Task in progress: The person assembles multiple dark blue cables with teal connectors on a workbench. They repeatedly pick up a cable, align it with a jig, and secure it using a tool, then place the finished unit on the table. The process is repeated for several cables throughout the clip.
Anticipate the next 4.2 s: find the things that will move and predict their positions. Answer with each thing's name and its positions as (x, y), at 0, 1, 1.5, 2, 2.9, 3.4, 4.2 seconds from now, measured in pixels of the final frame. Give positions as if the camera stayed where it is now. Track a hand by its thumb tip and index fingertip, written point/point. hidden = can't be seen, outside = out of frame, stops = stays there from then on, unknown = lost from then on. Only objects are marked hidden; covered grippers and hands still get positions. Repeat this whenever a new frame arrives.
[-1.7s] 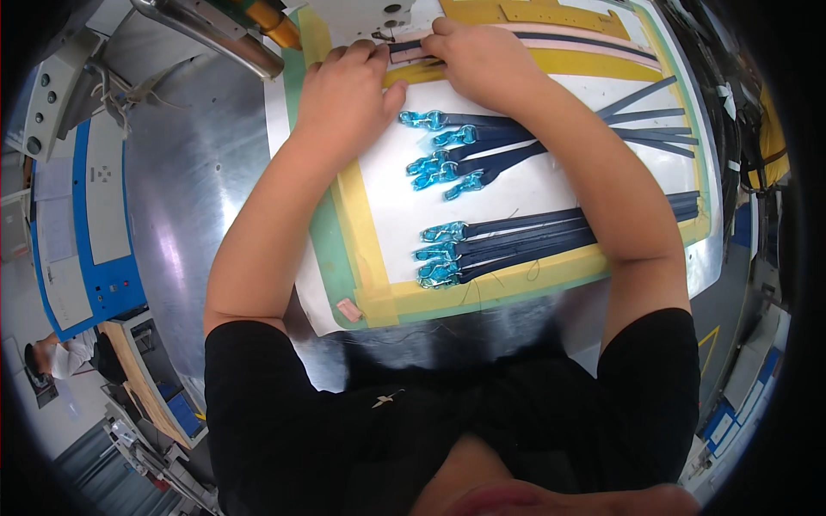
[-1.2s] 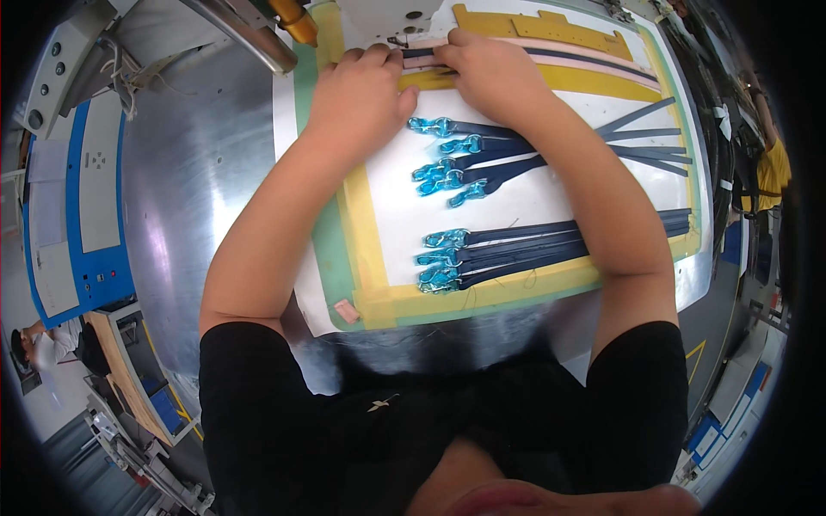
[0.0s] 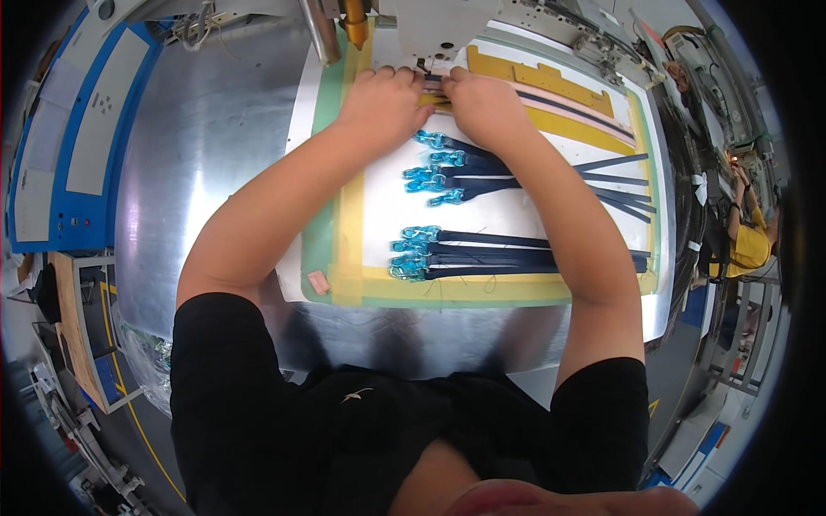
navy strap with teal clasp: (529, 95) (524, 93) (499, 84) (496, 82) (502, 83) stops
small black thread snips: (445, 103) (464, 104) (525, 111) (517, 112) (566, 122) (589, 132) (585, 129)
left hand: (426, 109)/(416, 81) (428, 106)/(420, 85) (432, 105)/(429, 77) (443, 103)/(434, 73) (463, 108)/(446, 74) (470, 103)/(449, 75) (484, 103)/(466, 75)
right hand: (459, 96)/(453, 93) (478, 101)/(470, 89) (538, 113)/(528, 99) (532, 111)/(526, 100) (583, 127)/(569, 108) (605, 135)/(593, 118) (602, 136)/(589, 116)

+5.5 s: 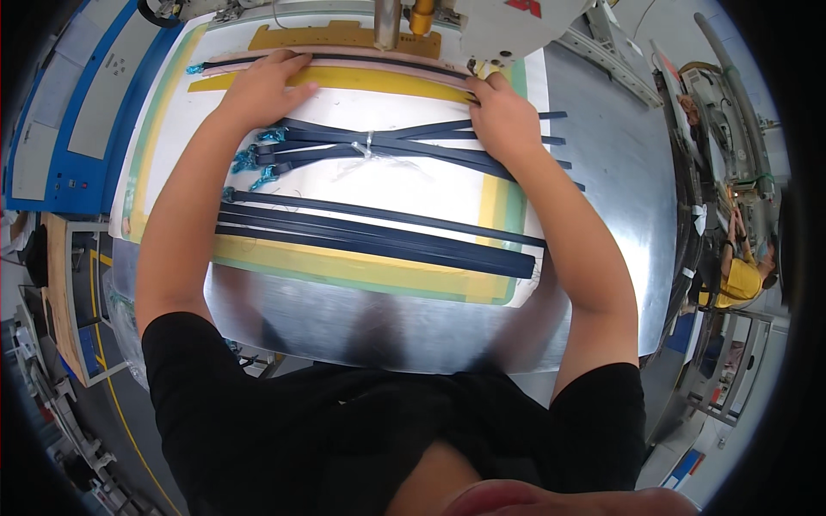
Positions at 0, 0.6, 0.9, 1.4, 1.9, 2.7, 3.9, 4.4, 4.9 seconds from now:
navy strap with teal clasp: (338, 57) (338, 57) (331, 56) (332, 57) (333, 58) (378, 64) (411, 71) (413, 71) (397, 70)
tied bundle of navy straps: (372, 143) (372, 143) (372, 143) (372, 143) (372, 143) (382, 136) (399, 141) stops
small black thread snips: (474, 99) (480, 96) (469, 86) (469, 75) (482, 73) hidden (362, 69) (352, 73) (353, 79)
white taped template board with yellow jig: (333, 155) (342, 151) (341, 150) (337, 150) (336, 149) (350, 157) (361, 167) (362, 166) (352, 158)
left hand: (308, 80)/(300, 57) (220, 83)/(217, 64) (218, 82)/(215, 64) (218, 80)/(216, 64) (219, 81)/(215, 64) (282, 90)/(281, 65) (299, 89)/(301, 59) (303, 90)/(306, 62) (306, 89)/(307, 63)
right hand: (476, 104)/(471, 85) (484, 100)/(479, 84) (474, 92)/(471, 71) (464, 85)/(472, 71) (468, 78)/(471, 75) (365, 148)/(374, 127) (360, 72)/(366, 60) (357, 74)/(350, 62) (357, 76)/(344, 67)

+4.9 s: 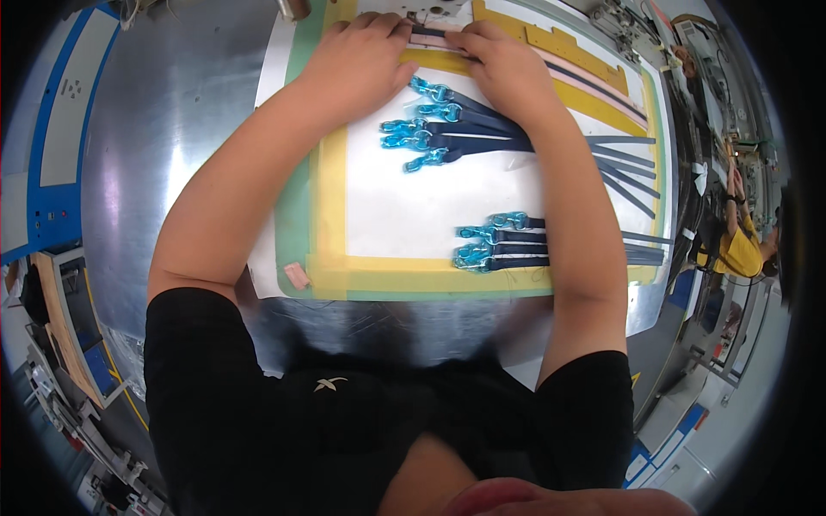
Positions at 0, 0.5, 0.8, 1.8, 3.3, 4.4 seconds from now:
navy strap with teal clasp: (532, 59) (533, 57) (533, 58) (540, 64) (513, 46) (496, 39)
white taped template board with yellow jig: (471, 155) (464, 157) (461, 159) (472, 157) (477, 155) (517, 158)
left hand: (408, 62)/(403, 27) (410, 60)/(406, 27) (410, 58)/(406, 24) (413, 56)/(405, 30) (446, 58)/(410, 40) (505, 70)/(487, 39)
right hand: (475, 55)/(453, 39) (474, 59)/(454, 40) (474, 60)/(455, 40) (482, 57)/(457, 39) (573, 81)/(549, 61) (570, 82)/(551, 65)

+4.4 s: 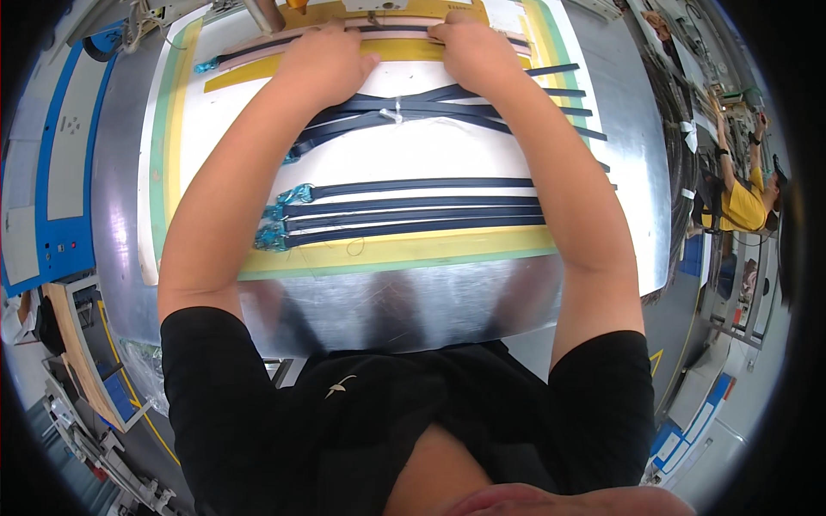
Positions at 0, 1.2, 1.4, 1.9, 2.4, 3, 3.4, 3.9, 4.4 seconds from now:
navy strap with teal clasp: (361, 28) (354, 30) (362, 29) (359, 30) (347, 33) (324, 39) (314, 39) (297, 118) (292, 170)
small black thread snips: hidden (505, 58) (503, 58) hidden hidden hidden hidden (533, 73) (470, 40)
white taped template board with yellow jig: (374, 132) (377, 131) (390, 130) (400, 128) (396, 129) (367, 134) stops
left hand: (370, 54)/(354, 32) (404, 54)/(396, 30) (422, 55)/(411, 33) (452, 50)/(442, 32) (460, 55)/(450, 34) (206, 62)/(195, 65) (187, 71)/(177, 79) (150, 240)/(161, 257) (171, 315)/(184, 316)
right hand: (455, 43)/(434, 33) (516, 56)/(496, 40) (514, 58)/(495, 40) (512, 68)/(490, 46) (524, 75)/(504, 61) (526, 76)/(510, 62) (527, 79)/(511, 64) (534, 84)/(528, 61) (489, 59)/(475, 49)

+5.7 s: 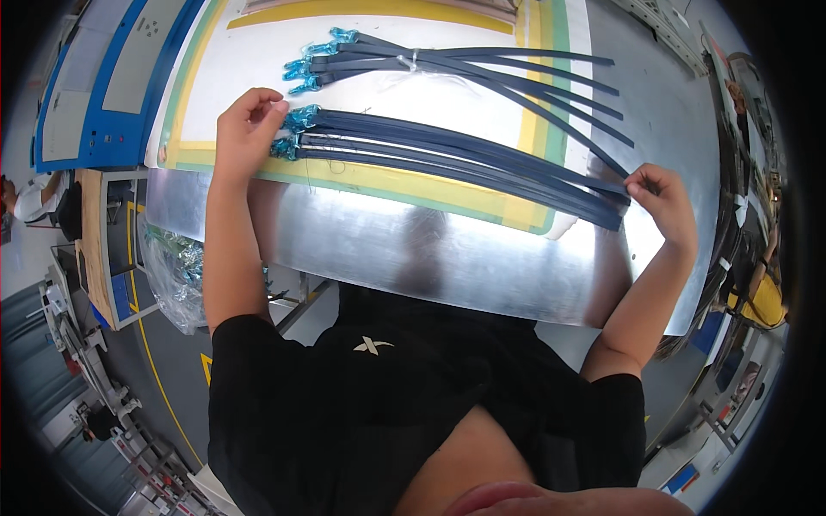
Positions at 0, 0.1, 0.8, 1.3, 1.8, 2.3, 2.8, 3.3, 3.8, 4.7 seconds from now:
navy strap with teal clasp: (465, 139) (468, 141) (523, 171) hidden hidden hidden hidden hidden hidden hidden
navy strap with teal clasp: hidden hidden hidden (592, 122) (576, 96) (584, 100) (556, 87) (541, 69) (561, 55) (585, 49)
tied bundle of navy straps: (432, 61) (432, 61) (432, 61) (593, 128) (613, 137) (613, 134) (608, 139) (601, 134) stops
loose pile of navy straps: (454, 154) (454, 154) (517, 187) (557, 202) (569, 208) (556, 202) stops
white taped template board with yellow jig: (374, 80) (374, 80) (447, 106) (518, 134) (552, 153) (534, 139) stops
left hand: (289, 109)/(285, 100) (311, 119)/(304, 93) (346, 129)/(343, 88) (528, 95)/(523, 82) (446, 50)/(452, 44) (498, 77)/(509, 65) (461, 41)/(473, 40) (437, 35)/(435, 33) (437, 26)/(421, 34) (483, 33)/(474, 7)
right hand: (630, 191)/(632, 192) (625, 196)/(628, 195) (545, 215)/(544, 172) (537, 211)/(540, 183) (522, 211)/(526, 181) (534, 143)/(541, 105) (547, 135)/(535, 117) (593, 106)/(597, 96) (663, 99)/(669, 84) (537, 33)/(528, 22)

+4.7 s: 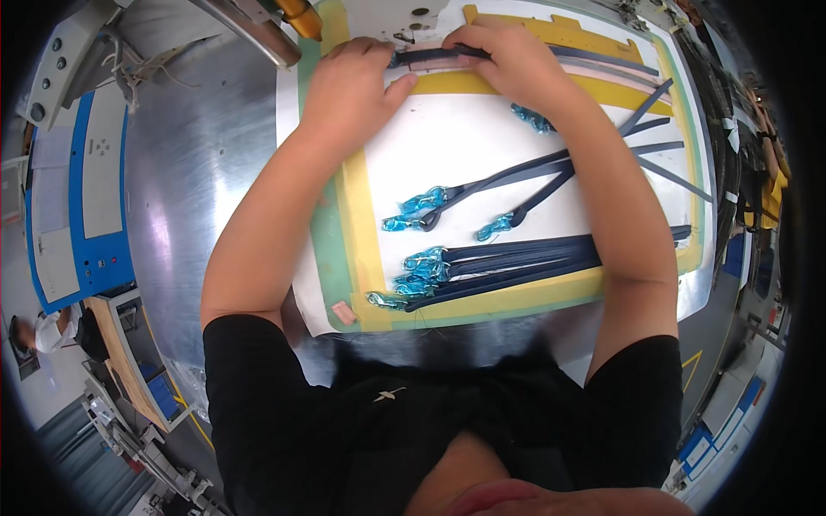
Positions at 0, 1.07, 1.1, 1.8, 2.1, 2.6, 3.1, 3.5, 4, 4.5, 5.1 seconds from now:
navy strap with teal clasp: (529, 50) (534, 48) (534, 48) (546, 51) (547, 51) (489, 52) (518, 54) (538, 57) (559, 60) (535, 52) (542, 56)
left hand: (408, 78)/(388, 48) (383, 71)/(403, 52) (382, 71)/(403, 51) (384, 73)/(408, 51) (397, 75)/(412, 54) (396, 75)/(411, 53) (389, 78)/(403, 54) (377, 73)/(404, 45) (366, 75)/(399, 44) (376, 81)/(406, 49) (373, 78)/(392, 51)
right hand: (469, 52)/(454, 41) (465, 59)/(440, 52) (465, 59)/(441, 52) (463, 59)/(445, 55) (465, 63)/(448, 58) (437, 48)/(459, 32) (533, 52)/(556, 35) (606, 64)/(627, 55) (658, 88)/(681, 83) (664, 89)/(668, 83) (471, 80)/(472, 69)

